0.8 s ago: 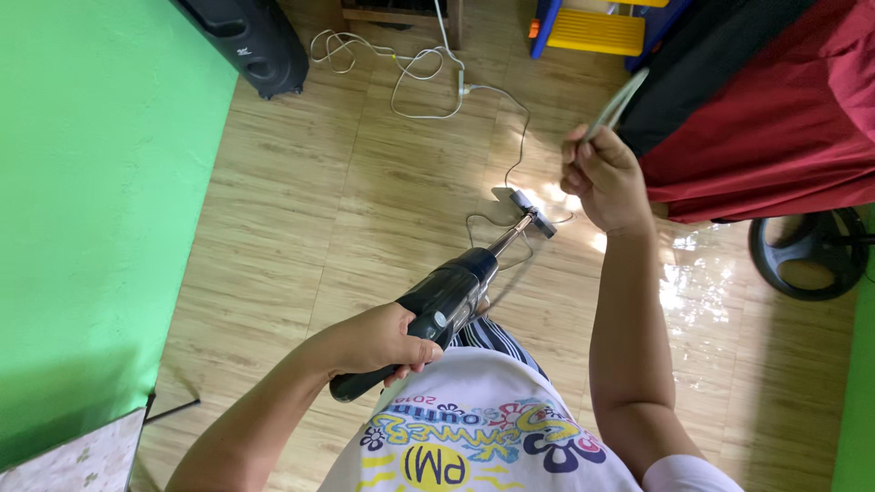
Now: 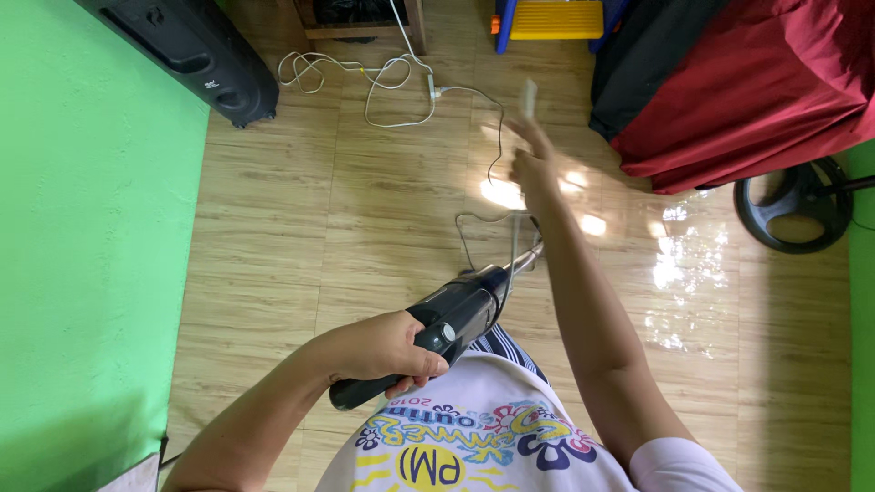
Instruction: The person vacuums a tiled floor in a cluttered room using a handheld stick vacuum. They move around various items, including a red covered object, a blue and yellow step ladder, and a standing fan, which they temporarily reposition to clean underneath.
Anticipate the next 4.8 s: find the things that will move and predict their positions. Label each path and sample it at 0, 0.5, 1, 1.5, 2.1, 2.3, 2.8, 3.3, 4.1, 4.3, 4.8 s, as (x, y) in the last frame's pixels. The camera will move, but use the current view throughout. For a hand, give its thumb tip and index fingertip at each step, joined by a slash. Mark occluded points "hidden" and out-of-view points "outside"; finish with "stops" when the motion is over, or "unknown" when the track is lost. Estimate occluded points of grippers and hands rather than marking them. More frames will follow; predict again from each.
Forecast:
black stick vacuum cleaner: (458, 314) (461, 313) (394, 340) (351, 420) (416, 423) (437, 391) (426, 355) (421, 312) (417, 114) (389, 82) (390, 7)
grey vacuum power cord: (520, 191) (495, 215) (521, 205) (428, 178) (500, 165) (510, 175) (493, 254) (474, 244) (489, 85) (493, 88) outside
left hand: (442, 372)/(429, 372) (452, 351)/(435, 357) (390, 380)/(375, 393) (349, 450)/(347, 465) (392, 431)/(407, 447) (442, 404)/(452, 420) (448, 356)/(458, 370) (457, 307)/(470, 293) (448, 87)/(452, 94) (420, 58)/(424, 70) outside
right hand: (518, 155)/(520, 117) (495, 198)/(487, 162) (529, 161)/(536, 157) (418, 99)/(393, 93) (505, 121)/(516, 89) (512, 151)/(518, 127) (499, 254)/(496, 261) (475, 245)/(469, 239) (494, 76)/(487, 80) (504, 62)/(499, 62) outside

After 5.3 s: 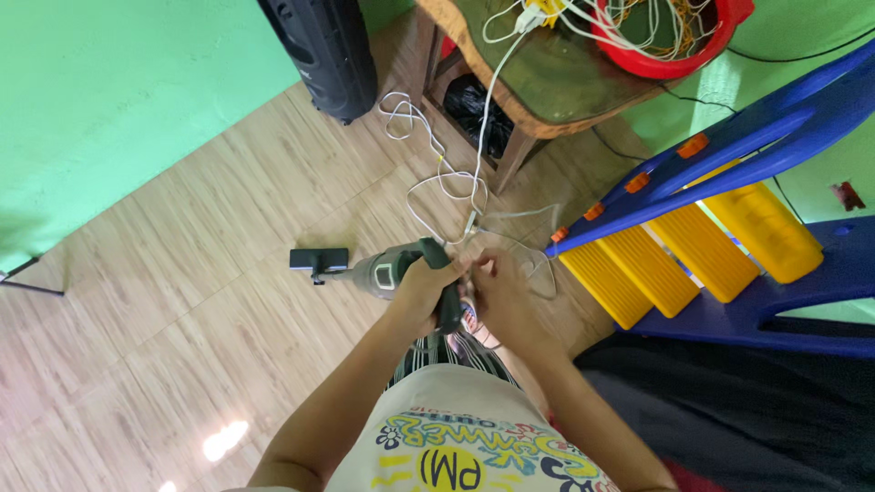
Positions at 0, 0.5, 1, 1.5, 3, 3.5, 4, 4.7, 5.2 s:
black stick vacuum cleaner: (392, 272) (407, 243) (408, 230) (406, 245) (341, 257) (346, 228) (316, 221) (207, 164) (162, 44)
grey vacuum power cord: (509, 253) (512, 288) (509, 247) (515, 253) (443, 249) (434, 201) (392, 188) (265, 138) outside
left hand: (461, 261)/(462, 268) (475, 246)/(473, 254) (462, 237)/(461, 240) (422, 241)/(453, 255) (338, 268)/(369, 284) (335, 239)/(365, 251) (310, 229)/(342, 243) (193, 160)/(231, 177) (146, 27)/(180, 42)
right hand: (464, 292)/(466, 274) (489, 259)/(476, 233) (508, 197)/(501, 195) (466, 231)/(458, 229) (388, 289)/(363, 235) (378, 257)/(369, 203) (354, 250)/(329, 202) (249, 191)/(240, 144) (205, 71)/(192, 34)

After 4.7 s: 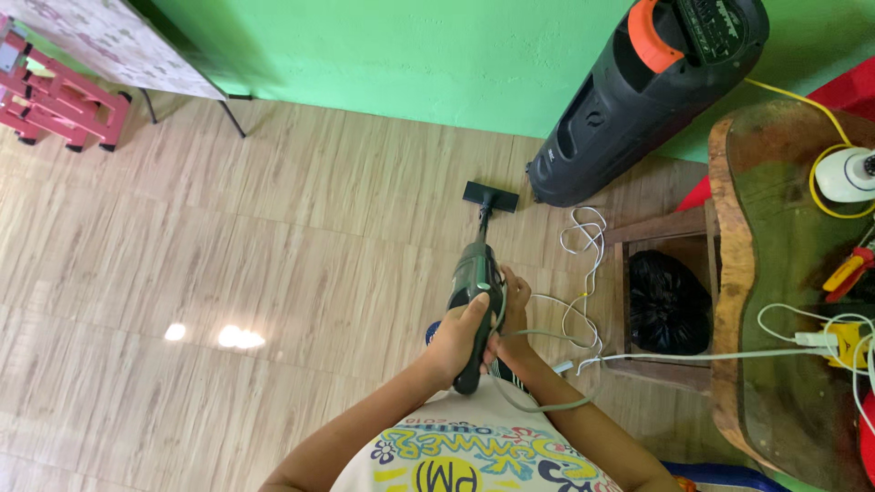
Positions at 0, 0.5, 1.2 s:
black stick vacuum cleaner: (476, 276) (528, 154) (520, 96)
grey vacuum power cord: (554, 335) (622, 178) (617, 97)
left hand: (482, 293)/(493, 325) (539, 154)/(551, 184) (535, 84)/(545, 115)
right hand: (476, 306)/(505, 266) (532, 187)/(547, 150) (521, 140)/(534, 99)

